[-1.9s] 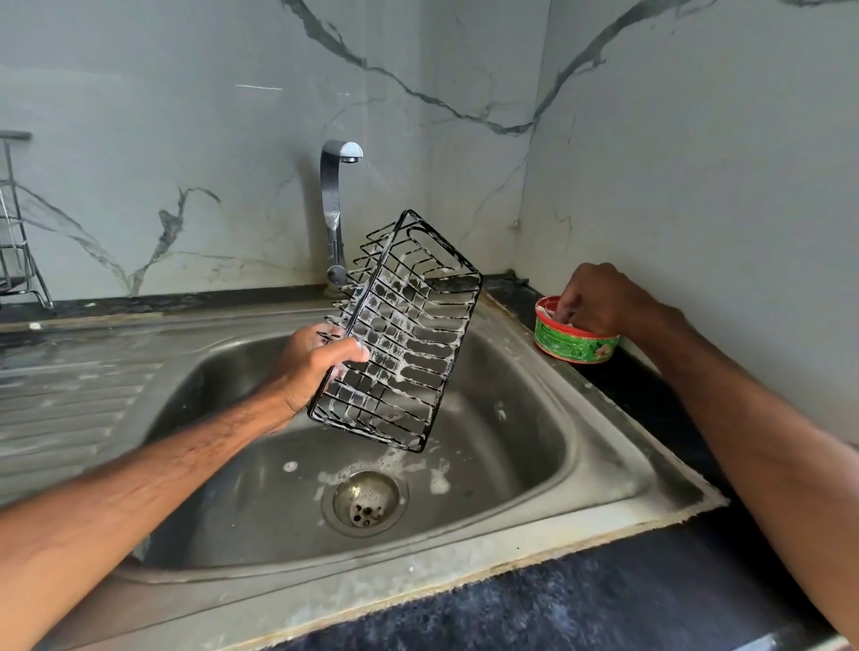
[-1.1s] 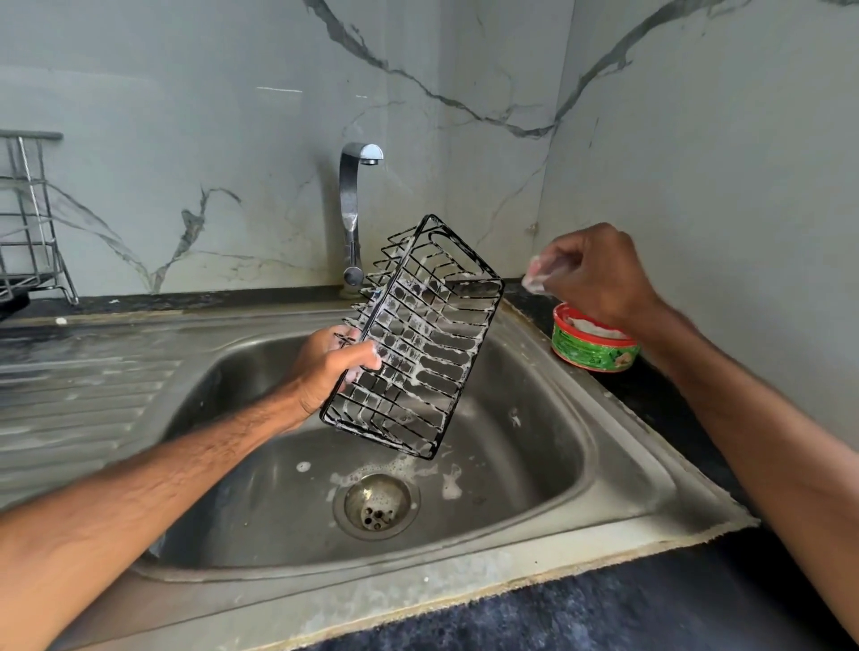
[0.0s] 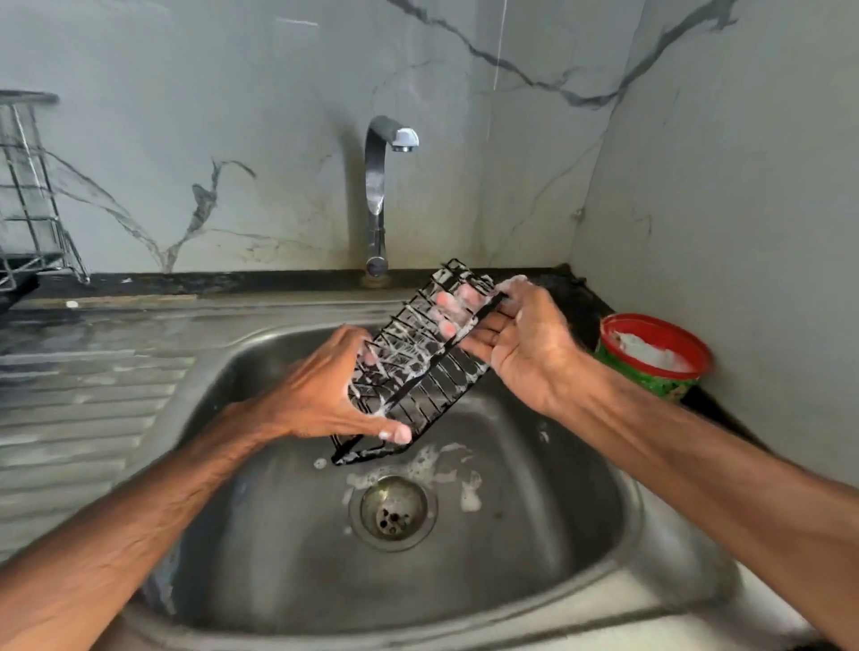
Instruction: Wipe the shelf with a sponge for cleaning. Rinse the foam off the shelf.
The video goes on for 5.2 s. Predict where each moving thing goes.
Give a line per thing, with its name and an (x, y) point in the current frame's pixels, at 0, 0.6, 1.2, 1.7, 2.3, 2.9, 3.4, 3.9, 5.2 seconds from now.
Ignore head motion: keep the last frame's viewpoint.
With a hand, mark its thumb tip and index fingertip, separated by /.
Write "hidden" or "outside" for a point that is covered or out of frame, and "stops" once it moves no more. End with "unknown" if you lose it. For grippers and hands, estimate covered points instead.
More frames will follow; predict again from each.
black wire shelf basket: (419, 362) (433, 356) (398, 417) (383, 352) (385, 387) (403, 382) (394, 362) (385, 358) (398, 312)
chrome tap lever: (377, 254) (377, 254) (377, 254) (377, 254) (377, 254) (377, 254) (373, 250) (355, 264) (355, 264)
left hand: (407, 433)/(376, 344) (359, 306)/(379, 252) (379, 334)/(361, 332) (391, 329)/(334, 362) (376, 318)/(386, 349) (361, 283)/(374, 247) (343, 295)/(373, 240) (378, 303)/(385, 318) (400, 264)/(391, 278)
right hand: (499, 292)/(475, 290) (426, 279)/(419, 308) (415, 328)/(418, 357) (396, 297)/(404, 297) (401, 354)/(432, 352) (407, 333)/(448, 352) (385, 297)/(438, 343) (405, 297)/(464, 353) (449, 258)/(471, 347)

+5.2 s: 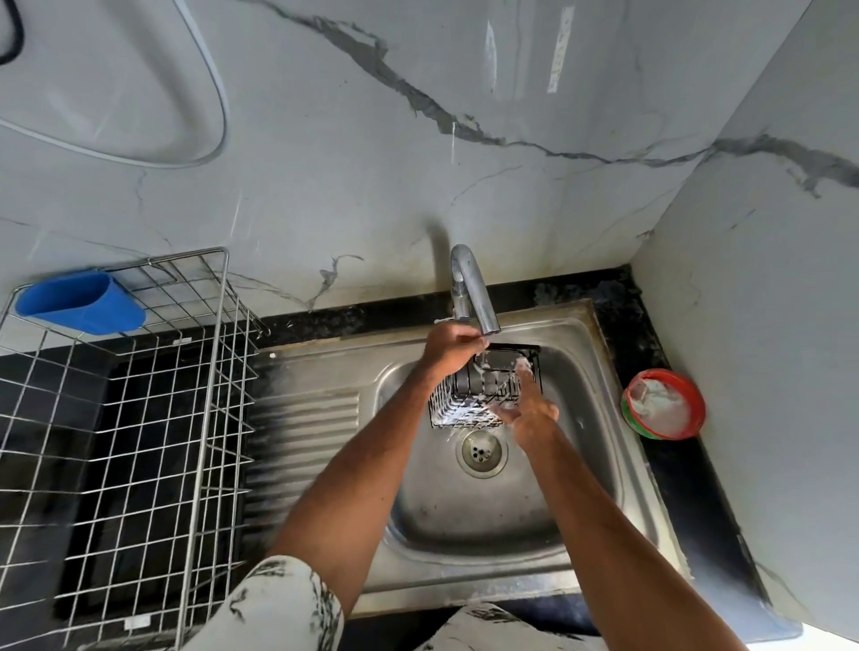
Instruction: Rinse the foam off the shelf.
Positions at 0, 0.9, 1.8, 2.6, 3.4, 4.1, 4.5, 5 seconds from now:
black wire shelf basket: (483, 387) (490, 376) (488, 370) (481, 397) (482, 404) (479, 409) (477, 413) (464, 417)
left hand: (482, 345)/(476, 350) (493, 357)/(462, 320) (482, 361)/(457, 328) (467, 368)/(466, 382) (461, 358)/(474, 369) (461, 356)/(471, 378) (464, 359)/(468, 386) (450, 365)/(465, 382)
right hand: (518, 360)/(531, 399) (524, 351)/(529, 394) (516, 347)/(522, 383) (488, 346)/(509, 373) (491, 348)/(487, 355) (473, 380)/(463, 352) (470, 367)/(473, 343) (459, 399)/(465, 364)

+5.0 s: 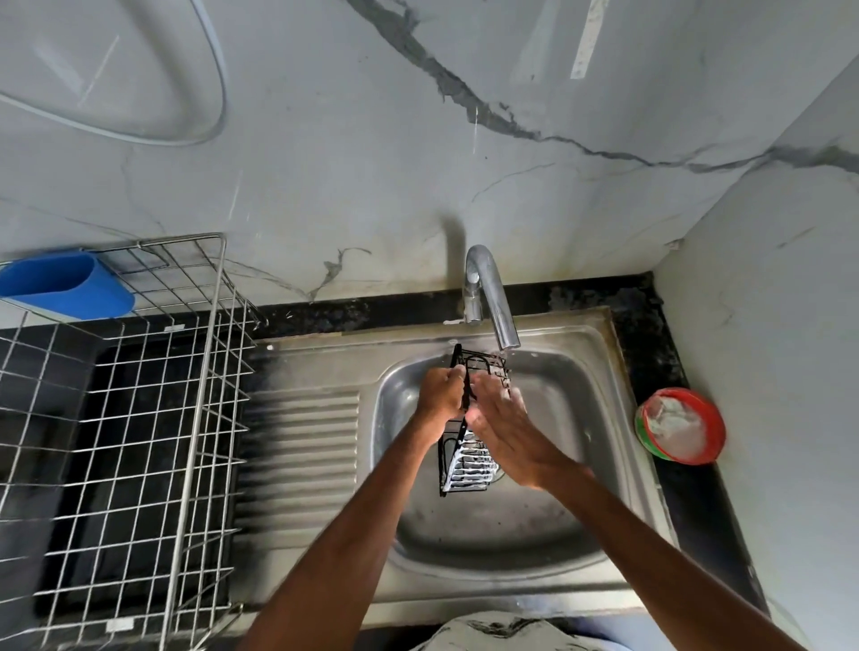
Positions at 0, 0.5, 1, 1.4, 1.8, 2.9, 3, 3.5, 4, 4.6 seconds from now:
black wire shelf basket: (471, 427) (466, 436) (474, 432) (473, 431) (472, 426) (470, 408) (468, 409) (461, 408) (450, 381) (445, 377)
left hand: (458, 371)/(474, 390) (447, 374)/(471, 378) (450, 386)/(467, 394) (443, 380)/(458, 389) (445, 384)/(457, 388) (451, 368)/(465, 367) (452, 369)/(468, 371) (454, 377)/(462, 380) (468, 397)/(476, 387) (429, 364)/(472, 376)
right hand: (470, 416)/(476, 374) (450, 347)/(466, 342) (453, 378)/(475, 350) (443, 375)/(461, 348) (443, 375)/(460, 347) (467, 443)/(475, 390) (462, 409)/(472, 366) (461, 396)/(468, 361) (473, 410)/(480, 366) (466, 378)/(477, 345)

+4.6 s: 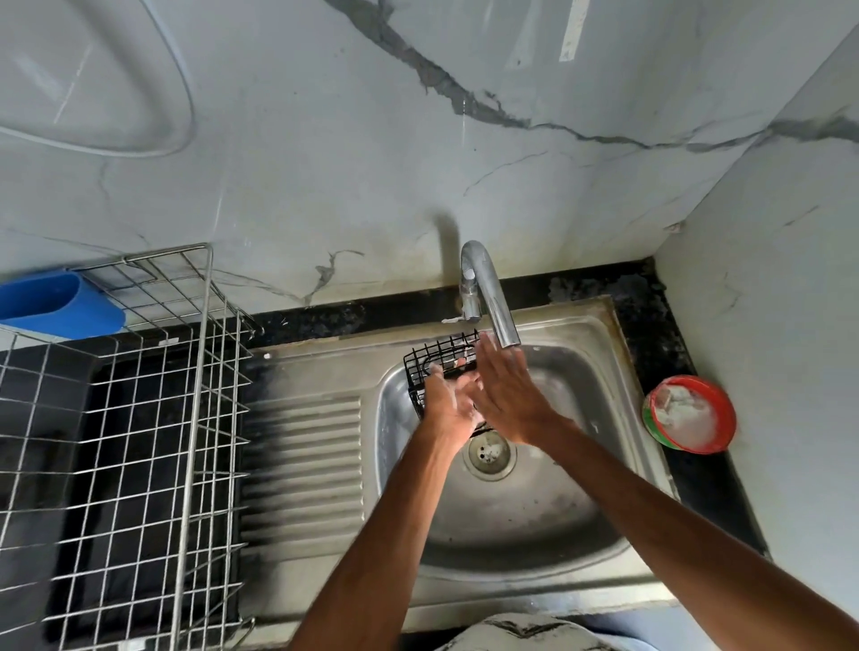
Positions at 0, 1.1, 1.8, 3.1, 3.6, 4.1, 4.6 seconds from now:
black wire shelf basket: (446, 377) (478, 371) (481, 380) (452, 409) (454, 404) (471, 401) (469, 397)
left hand: (429, 365)/(473, 374) (431, 359)/(503, 376) (424, 357)/(474, 356) (440, 383)/(458, 396) (440, 376)/(466, 386) (433, 373)/(457, 377) (421, 381)/(435, 391)
right hand: (467, 378)/(477, 343) (480, 400)/(470, 361) (443, 382)/(428, 355) (434, 361)/(445, 333) (486, 393)/(485, 375) (478, 391)/(489, 359) (470, 425)/(488, 395)

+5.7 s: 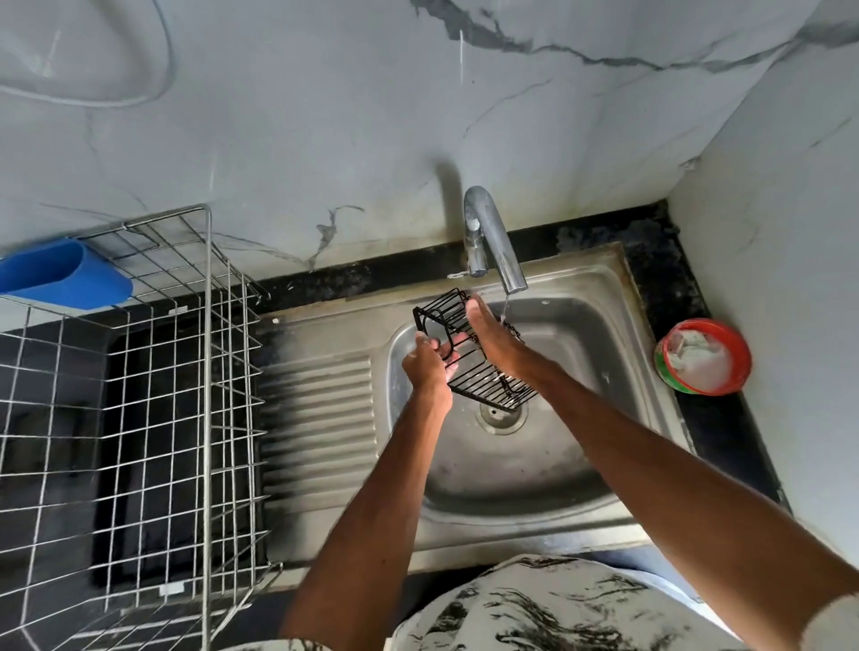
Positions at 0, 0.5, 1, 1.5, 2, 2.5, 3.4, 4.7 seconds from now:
left hand: (424, 337)/(436, 345) (422, 339)/(434, 346) (420, 351)/(426, 350) (412, 353)/(422, 359) (430, 330)/(454, 348) (437, 319)/(464, 334) (446, 311)/(466, 317) (458, 324)/(464, 311)
right hand: (467, 306)/(469, 295) (487, 371)/(491, 342) (508, 378)/(522, 359) (455, 339)/(457, 314) (493, 325)/(494, 321) (481, 305)/(487, 293) (492, 319)/(491, 313) (512, 344)/(506, 303)

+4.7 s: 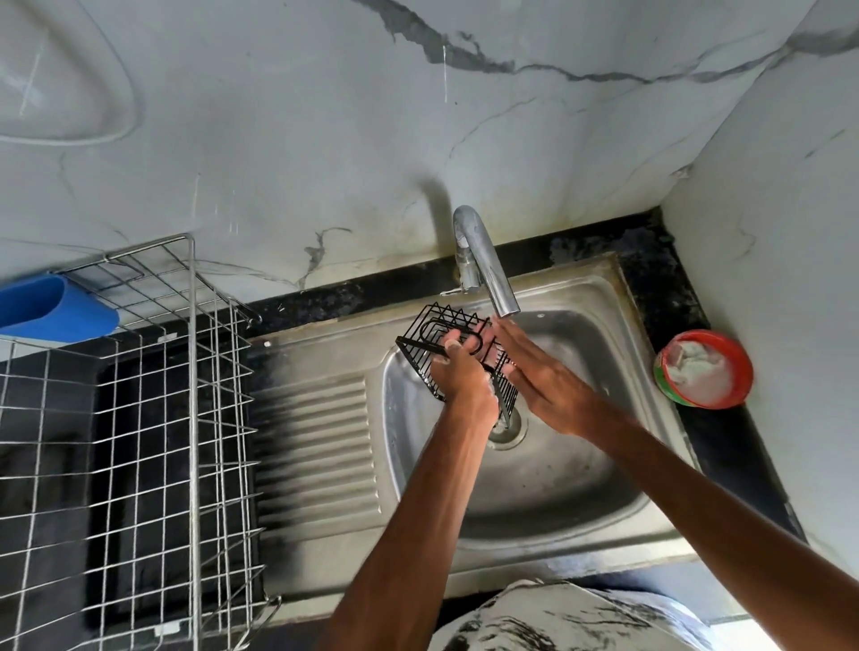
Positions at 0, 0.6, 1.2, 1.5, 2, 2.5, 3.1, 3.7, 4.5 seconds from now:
black wire shelf basket: (459, 356) (452, 359) (444, 359) (451, 357) (454, 356) (449, 363) (448, 374) (452, 385) (495, 367)
left hand: (451, 345)/(457, 331) (442, 356)/(441, 343) (432, 361)/(432, 344) (484, 361)/(456, 338) (492, 365)/(462, 339) (482, 368)/(456, 344) (448, 377)/(456, 359) (443, 404)/(448, 389) (471, 386)/(430, 385)
right hand: (507, 365)/(499, 322) (523, 293)/(475, 324) (511, 313)/(477, 320) (516, 316)/(495, 335) (523, 314)/(491, 334) (515, 326)/(488, 346) (535, 337)/(504, 365) (506, 362)/(501, 360) (555, 361)/(562, 347)

